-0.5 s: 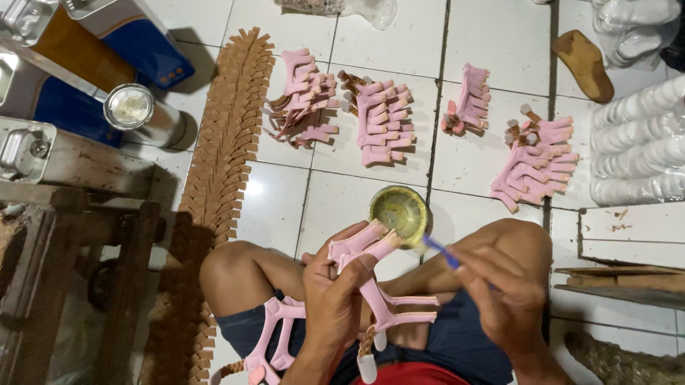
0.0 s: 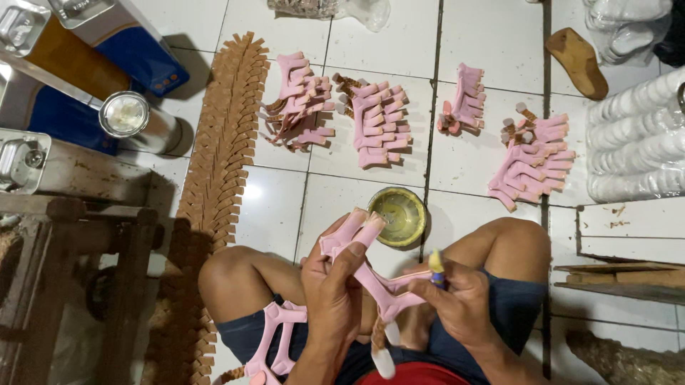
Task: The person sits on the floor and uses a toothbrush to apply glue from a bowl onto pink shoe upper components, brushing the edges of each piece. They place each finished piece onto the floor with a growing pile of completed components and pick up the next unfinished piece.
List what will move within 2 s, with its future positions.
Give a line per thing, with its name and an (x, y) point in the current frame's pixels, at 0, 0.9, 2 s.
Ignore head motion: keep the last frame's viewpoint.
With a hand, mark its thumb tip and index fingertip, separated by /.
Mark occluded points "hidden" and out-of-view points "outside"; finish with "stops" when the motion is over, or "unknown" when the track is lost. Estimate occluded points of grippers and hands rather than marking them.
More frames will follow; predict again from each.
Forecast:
pink shoe upper: (369, 281) (301, 280) (340, 273)
blue toothbrush: (437, 277) (402, 224) (436, 251)
left hand: (355, 252)/(352, 223) (324, 284)/(335, 262) (378, 287)/(383, 259)
right hand: (416, 286)/(412, 268) (406, 220)/(402, 220) (452, 263)/(439, 245)

